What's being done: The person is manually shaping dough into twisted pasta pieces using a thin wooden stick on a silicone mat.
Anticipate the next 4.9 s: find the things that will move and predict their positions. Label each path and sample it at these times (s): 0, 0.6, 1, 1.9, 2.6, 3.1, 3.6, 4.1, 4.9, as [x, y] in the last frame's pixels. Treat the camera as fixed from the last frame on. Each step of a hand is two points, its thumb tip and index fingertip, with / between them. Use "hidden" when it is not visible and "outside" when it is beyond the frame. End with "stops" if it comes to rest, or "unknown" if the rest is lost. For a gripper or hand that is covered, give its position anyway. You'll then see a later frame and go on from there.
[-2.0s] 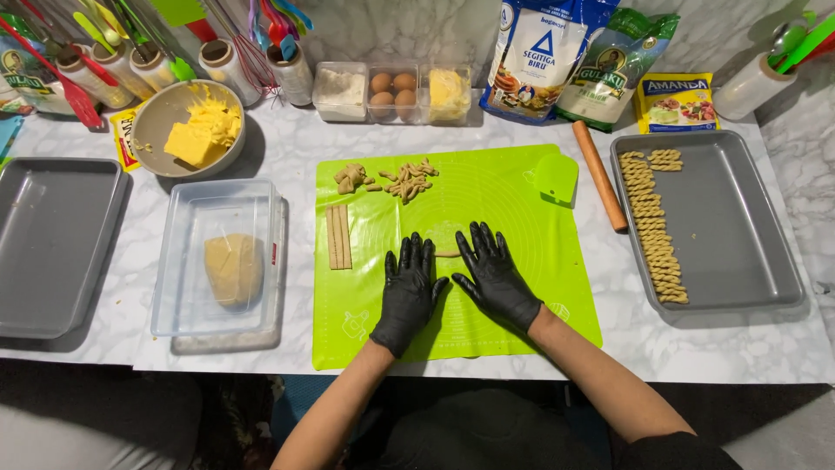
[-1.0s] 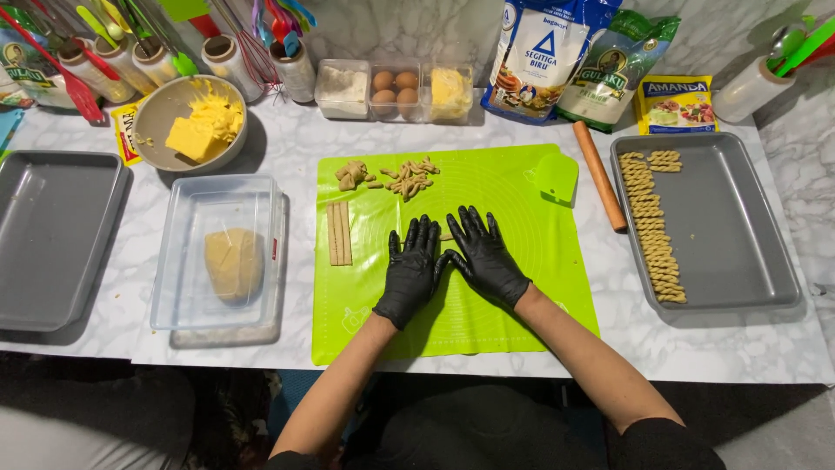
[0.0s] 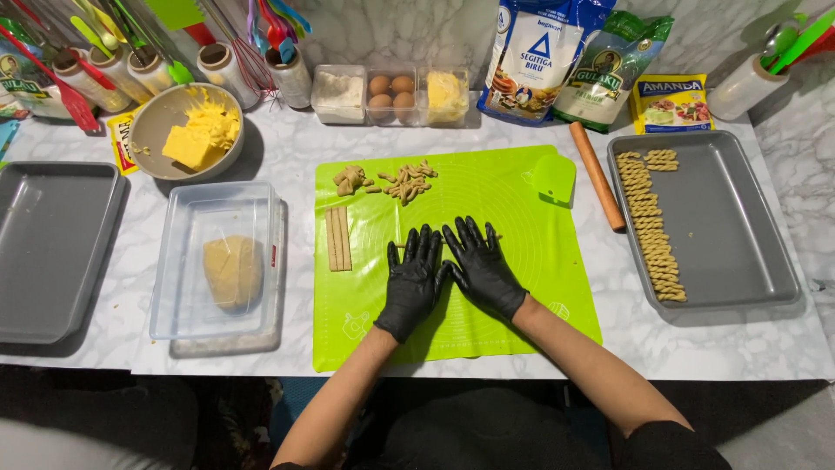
dough strip: [445, 243] [446, 238] [446, 250] [446, 248] [447, 247] [446, 248] [455, 239] [450, 218] [446, 213]
left hand: [449, 266]/[440, 233] [443, 263]/[431, 228] [411, 260]/[421, 231] [410, 245]/[414, 235] [405, 244]/[410, 232] [406, 249]/[410, 228] [430, 232]/[428, 227] [451, 210]/[451, 198] [439, 219]/[434, 204]
right hand: [447, 266]/[441, 231] [449, 248]/[450, 212] [478, 279]/[466, 250] [485, 261]/[474, 252] [489, 256]/[480, 248] [489, 263]/[478, 251] [484, 230]/[477, 222] [436, 235]/[444, 189] [467, 210]/[464, 203]

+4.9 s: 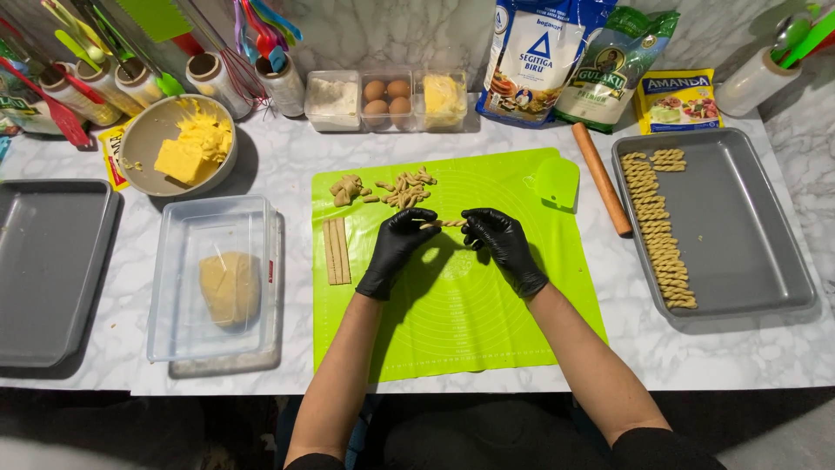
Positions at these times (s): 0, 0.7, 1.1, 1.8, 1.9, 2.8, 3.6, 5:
dough strip: [447, 223] [447, 226] [459, 232] [462, 235] [461, 236] [453, 237] [467, 225] [612, 176]
green plastic dough scraper: [557, 183] [557, 183] [557, 183] [552, 169] [551, 166] [450, 209] [535, 181] [535, 181]
left hand: [440, 231]/[435, 215] [438, 235]/[440, 218] [445, 235]/[449, 230] [444, 234]/[443, 233] [444, 236]/[441, 234] [441, 237]/[436, 233] [438, 226]/[441, 216] [454, 242]/[456, 231]
right hand: [469, 220]/[466, 212] [462, 231]/[461, 219] [466, 227]/[464, 222] [542, 185]/[577, 159] [545, 180]/[559, 165] [453, 212]/[460, 182] [463, 231]/[469, 221] [613, 183]/[611, 170]

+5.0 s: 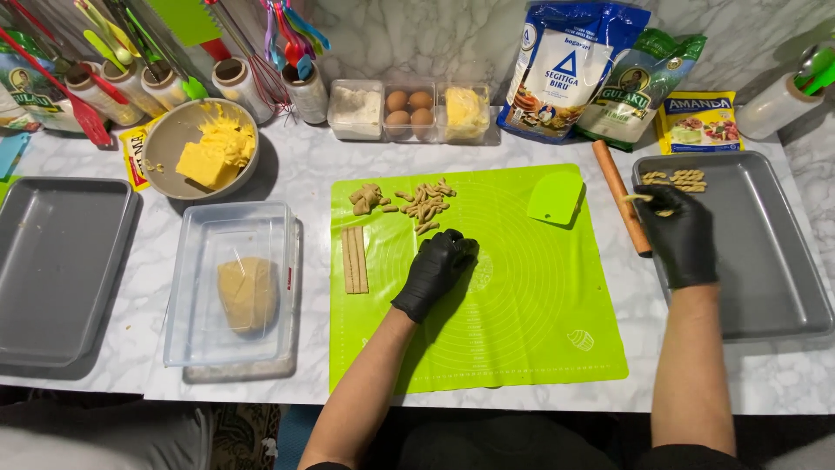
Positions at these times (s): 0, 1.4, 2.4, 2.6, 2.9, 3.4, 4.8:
dough strip: [638, 197] hidden [702, 196] stops
dough strip: [361, 260] [361, 260] [356, 236] [399, 241] [464, 249] [466, 255] [463, 272]
left hand: [473, 255]/[475, 244] [450, 243]/[452, 242] [376, 229]/[375, 226] [429, 248]/[435, 232] [446, 239]/[443, 230] [437, 246]/[432, 244] [467, 302]/[447, 263]
right hand: [637, 204]/[636, 190] [685, 188]/[687, 195] [480, 263]/[473, 257] [460, 288]/[455, 254] [475, 265]/[472, 239] [494, 255]/[490, 239] [473, 298]/[472, 259]

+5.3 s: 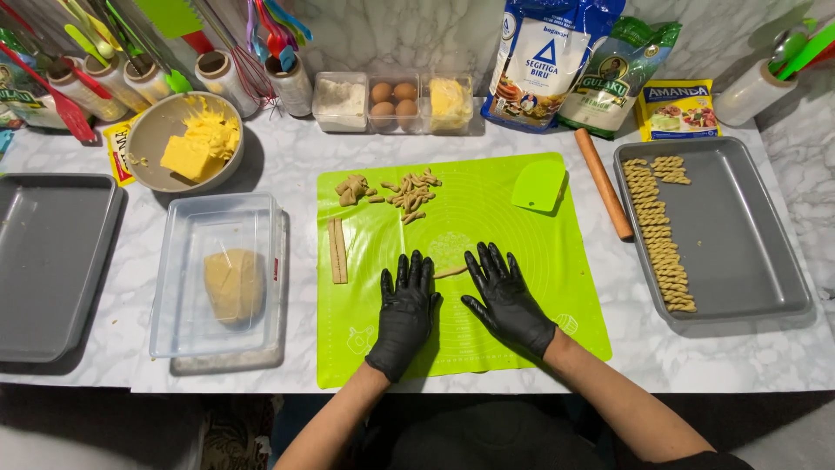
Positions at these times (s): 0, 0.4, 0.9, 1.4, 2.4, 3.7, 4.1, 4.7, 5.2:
dough strip: [450, 273] [449, 254] [451, 267] [448, 261] [447, 261] [449, 255] [450, 247] [455, 246] [452, 254]
left hand: [441, 295]/[431, 259] [433, 261]/[422, 226] [462, 297]/[449, 259] [444, 294]/[433, 256] [451, 295]/[438, 256] [412, 252]/[416, 241] [414, 261]/[414, 243] [414, 261]/[414, 246] [407, 252]/[406, 247]
right hand: [463, 297]/[463, 255] [459, 264]/[466, 225] [460, 297]/[450, 262] [457, 295]/[457, 254] [452, 295]/[449, 255] [491, 268]/[483, 260] [494, 264]/[484, 248] [496, 260]/[487, 235] [494, 263]/[494, 257]

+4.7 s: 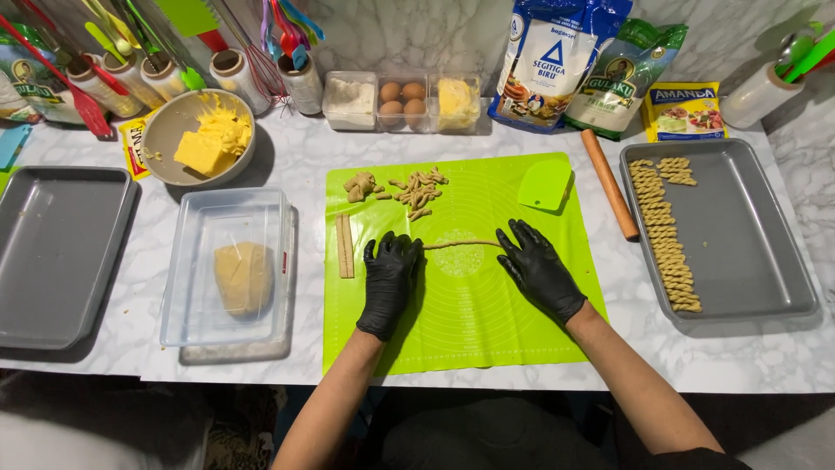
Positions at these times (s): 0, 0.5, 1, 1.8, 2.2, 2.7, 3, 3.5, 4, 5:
dough strip: [461, 243] [458, 251] [463, 233] [448, 213] [453, 214] [447, 219] [460, 227] stops
left hand: [420, 258]/[420, 243] [413, 248]/[412, 244] [470, 225]/[468, 211] [438, 216]/[436, 207] [441, 224]/[436, 206] [440, 223]/[433, 207] [445, 234]/[449, 220] [445, 229]/[444, 228] stops
right hand: [501, 257]/[493, 233] [500, 260]/[500, 254] [469, 222]/[471, 207] [459, 221]/[463, 202] [466, 214]/[465, 200] [465, 218]/[466, 212] [474, 218]/[481, 226] [464, 227]/[464, 221] [462, 224]/[462, 221] [495, 200]/[495, 186]

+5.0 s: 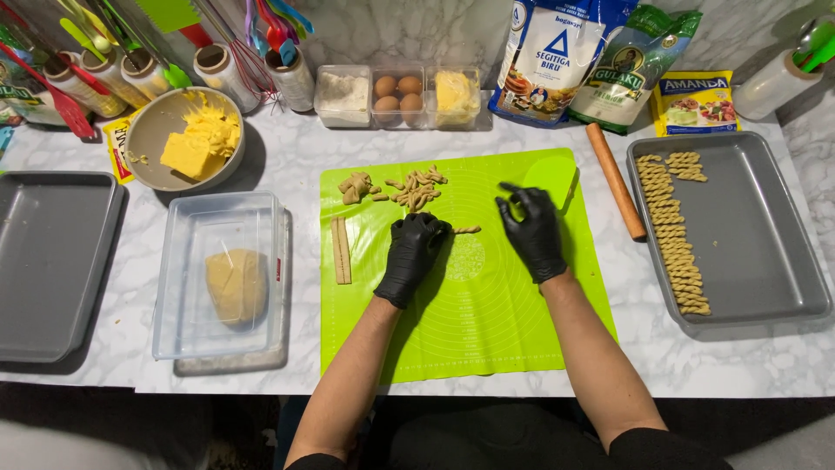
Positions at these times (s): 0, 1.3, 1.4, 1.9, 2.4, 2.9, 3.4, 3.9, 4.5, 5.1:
green plastic dough scraper: [551, 180] [451, 215] [447, 214] [532, 171] [535, 180] stops
left hand: [446, 232]/[445, 230] [445, 236]/[437, 230] [445, 239]/[436, 231] [420, 209]/[420, 204] [449, 231]/[447, 229] [455, 226]/[451, 214] [449, 218]/[448, 208] stops
right hand: [498, 200]/[498, 185] [463, 239]/[463, 203] [458, 232]/[459, 200] [534, 190]/[553, 163] [471, 235]/[470, 227] [472, 217]/[471, 203] stops

